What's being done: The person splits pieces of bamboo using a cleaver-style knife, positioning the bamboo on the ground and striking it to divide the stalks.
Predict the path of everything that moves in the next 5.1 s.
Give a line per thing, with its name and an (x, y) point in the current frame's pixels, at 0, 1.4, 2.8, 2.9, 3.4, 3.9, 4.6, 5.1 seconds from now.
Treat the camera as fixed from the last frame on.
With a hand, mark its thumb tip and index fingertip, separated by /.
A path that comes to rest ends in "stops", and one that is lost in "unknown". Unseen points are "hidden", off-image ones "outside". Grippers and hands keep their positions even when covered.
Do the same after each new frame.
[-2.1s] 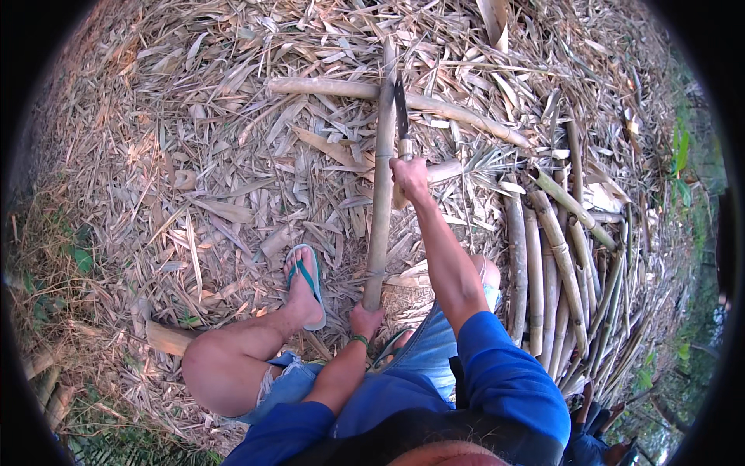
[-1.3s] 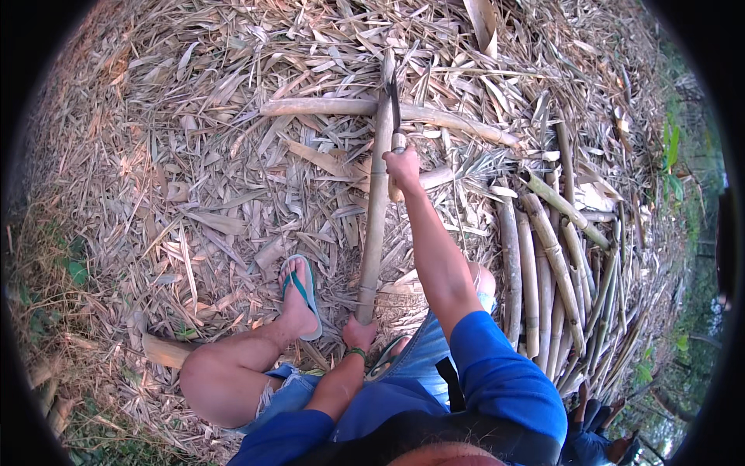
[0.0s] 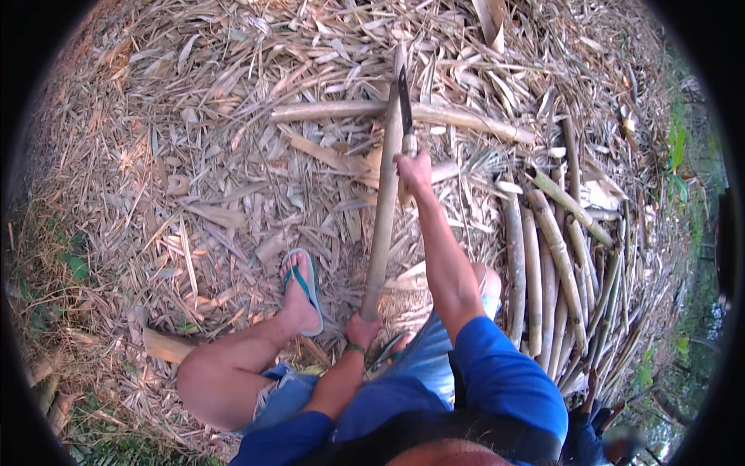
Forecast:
cleaver knife with wooden handle: (407, 128) (429, 123) (447, 195) (444, 199) (440, 205) (439, 188) (427, 156) (390, 111)
slender bamboo pole with splintered tip: (388, 184) (411, 186) (375, 173) (366, 178) (366, 163) (360, 165) (364, 181) (380, 181)
left hand: (387, 321)/(371, 313) (393, 315)/(377, 305) (385, 284)/(384, 278) (379, 280)/(368, 272) (384, 285)/(370, 282) (395, 290)/(392, 290) (379, 317)/(364, 311) (389, 318)/(371, 313)
right hand: (412, 154)/(428, 150) (420, 122)/(429, 123) (429, 215)/(433, 217) (429, 219)/(433, 221) (426, 225)/(430, 226) (422, 215)/(427, 216) (410, 198)/(417, 191) (372, 140)/(376, 139)

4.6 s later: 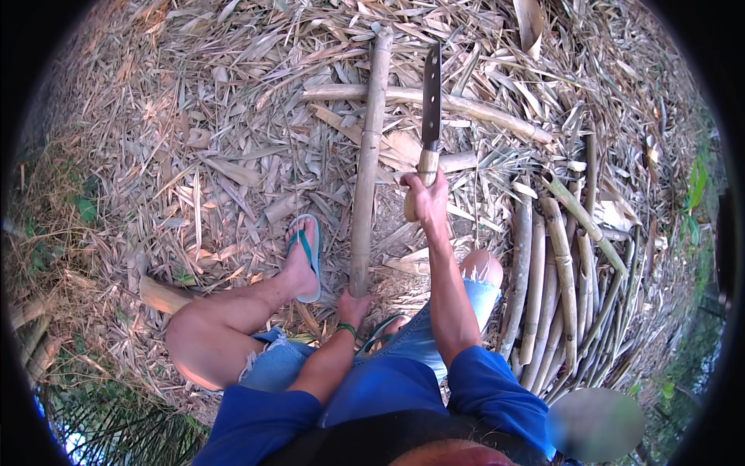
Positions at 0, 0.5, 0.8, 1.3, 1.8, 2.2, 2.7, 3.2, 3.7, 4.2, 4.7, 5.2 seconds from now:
cleaver knife with wooden handle: (431, 137) (398, 90) (399, 90) (399, 90) (403, 109) (399, 101) (394, 92) (455, 138) (494, 165) (548, 210) (575, 320) (562, 305)
slender bamboo pole with splintered tip: (369, 161) (385, 162) (358, 165) (387, 164) (383, 165) (364, 168) (380, 167) (384, 151) (313, 88) (460, 111) (578, 179) (587, 229)
left hand: (370, 295)/(356, 289) (380, 297)/(363, 291) (373, 302)/(357, 295) (380, 302)/(367, 296) (379, 300)/(370, 297) (370, 304)/(360, 302) (378, 306)/(362, 303) (381, 281)/(366, 275) (356, 192)/(344, 185) (452, 222)/(446, 218) (574, 231)/(559, 219) (490, 281)/(492, 274)
right hand: (410, 175)/(418, 170) (379, 116)/(383, 116) (463, 10)/(467, 7) (385, 116)/(388, 122) (392, 135)/(394, 136) outside (380, 121)/(388, 126) (438, 180)/(442, 175) (466, 190)/(468, 188) (517, 236)/(522, 229) (539, 324)/(542, 320) (530, 324)/(532, 314)

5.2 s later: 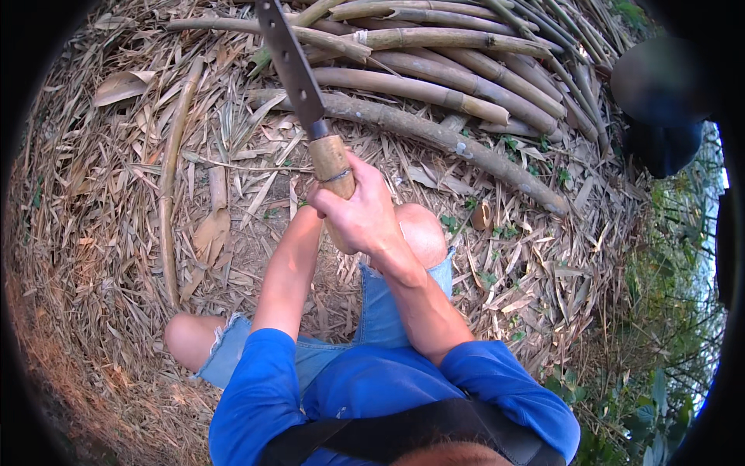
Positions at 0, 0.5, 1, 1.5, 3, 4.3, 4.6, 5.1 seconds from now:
cleaver knife with wooden handle: (312, 116) (374, 80) (460, 87) (522, 148) (223, 157) (324, 146) stops
slender pale bamboo pole: (170, 169) (170, 169) (170, 169) (170, 169) (170, 169) (170, 169) (178, 183) (205, 162)
thick bamboo pole: (448, 38) (448, 38) (368, 25) (376, 33) (103, 332) (178, 229) (190, 195) (252, 65)
left hand: (350, 159)/(350, 149) (323, 117)/(318, 104) (338, 40)/(332, 38) (341, 71)/(338, 48) (92, 272)/(81, 253) (169, 264)/(156, 270) (189, 267)/(174, 264) (241, 235)/(229, 226)
right hand: (313, 195)/(322, 172) (337, 121)/(343, 120) (449, 141)/(447, 138) (508, 210)/(505, 202) (253, 201)/(252, 191) (308, 222)/(299, 190) (319, 217)/(318, 182) (313, 161)/(328, 131)

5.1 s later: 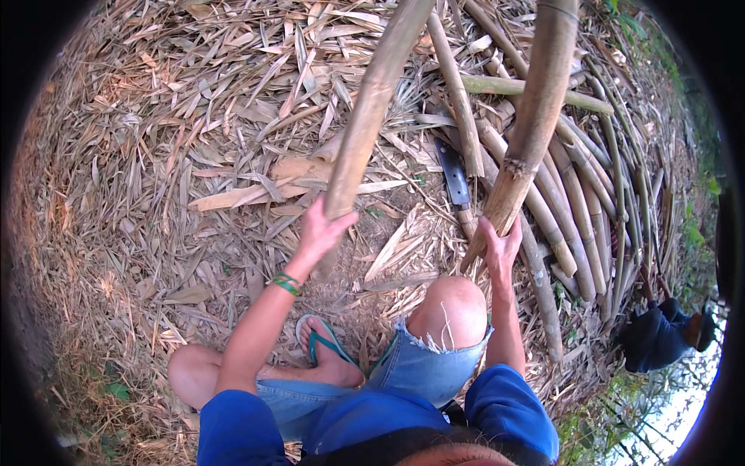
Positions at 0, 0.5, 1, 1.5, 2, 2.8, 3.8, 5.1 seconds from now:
cleaver knife with wooden handle: (460, 198) (460, 198) (460, 198) (460, 198) (456, 193) (407, 205) (352, 211) (206, 137)
slender bamboo pole with splintered tip: (454, 87) (454, 87) (456, 60) (290, 45) (238, 68) (151, 127) stops
slender pale bamboo pole: (367, 116) (505, 114) stops
thick bamboo pole: (536, 122) (560, 148) (185, 79) (129, 128) (253, 100) (298, 120) (320, 121) (275, 162)
left hand: (358, 215)/(344, 192) (503, 167)/(494, 156) (188, 167)/(168, 152) (139, 243)/(115, 230) (198, 237)/(178, 214) (293, 173)/(276, 174) (202, 147)/(179, 143) (362, 264)/(340, 272)
right hand: (482, 218)/(500, 204) (505, 202)/(522, 185) (450, 143)/(479, 132) (237, 130)/(260, 120) (448, 208)/(469, 197) (389, 217)/(401, 220) (337, 252)/(362, 234) (234, 181)/(246, 174)

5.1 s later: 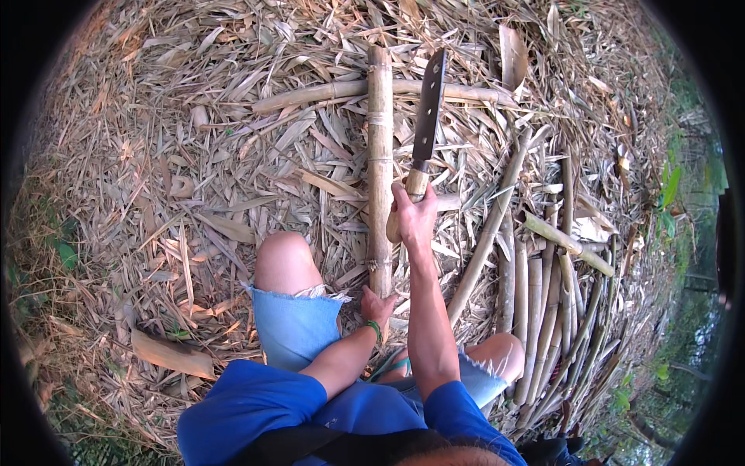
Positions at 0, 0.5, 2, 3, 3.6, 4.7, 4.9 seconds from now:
cleaver knife with wooden handle: (423, 151) (497, 8) (403, 122) (409, 113) (433, 180) (408, 176) (405, 180)
thick bamboo pole: (380, 175) (378, 174) (391, 198) (383, 189) (395, 163) stops
left hand: (394, 295)/(370, 290) (391, 299)/(366, 290) (391, 307)/(372, 295) (393, 309)/(370, 300) (402, 253)/(380, 247) (402, 267)/(378, 261) (405, 275)/(384, 265)
right hand: (395, 187)/(401, 188) (457, 33)/(459, 34) (385, 144)/(390, 150) (400, 134)/(398, 141) (413, 208)/(422, 202) (396, 202)/(402, 202) (396, 205)/(404, 206)

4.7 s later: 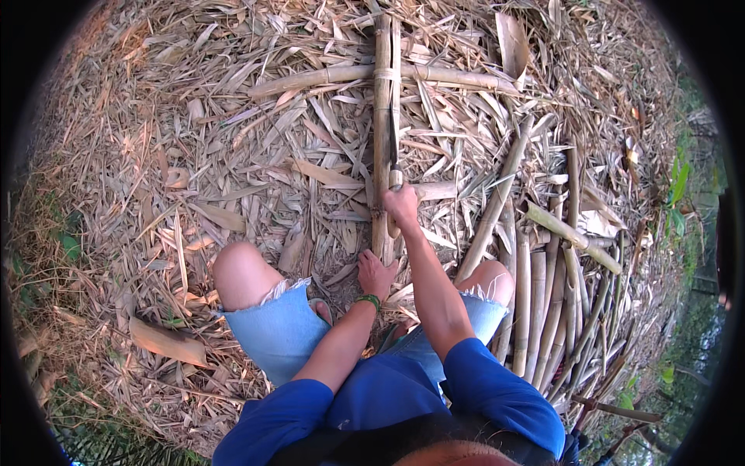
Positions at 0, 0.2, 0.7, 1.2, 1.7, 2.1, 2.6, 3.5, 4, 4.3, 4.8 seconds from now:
cleaver knife with wooden handle: (395, 163) (392, 168) (415, 155) (450, 148) (453, 183) (450, 184) (458, 190) (439, 164) (421, 170) stops
thick bamboo pole: (383, 151) (382, 154) (388, 154) (384, 154) (383, 167) (386, 175) stops
split bamboo half: hidden hidden hidden (429, 137) (429, 137) (444, 133) (492, 143) (178, 253) (181, 131) (603, 235) (511, 369)
left hand: (394, 259)/(369, 252) (397, 266)/(375, 256) (399, 268)/(378, 254) (394, 268)/(366, 252) (383, 270)/(363, 258) (402, 200)/(380, 169) (427, 236)/(414, 215) (249, 253)/(206, 243) (253, 263)/(209, 248) (456, 281)/(441, 217) (398, 238)/(350, 222)
right hand: (384, 191)/(391, 191) (384, 194)/(394, 195) (423, 189)/(425, 190) (453, 189)/(454, 187) (440, 211)/(443, 212) (433, 214)/(434, 217) (444, 225)/(449, 218) (424, 191)/(430, 190) (391, 189)/(403, 181) (446, 216)/(464, 179) (436, 394)/(458, 398)

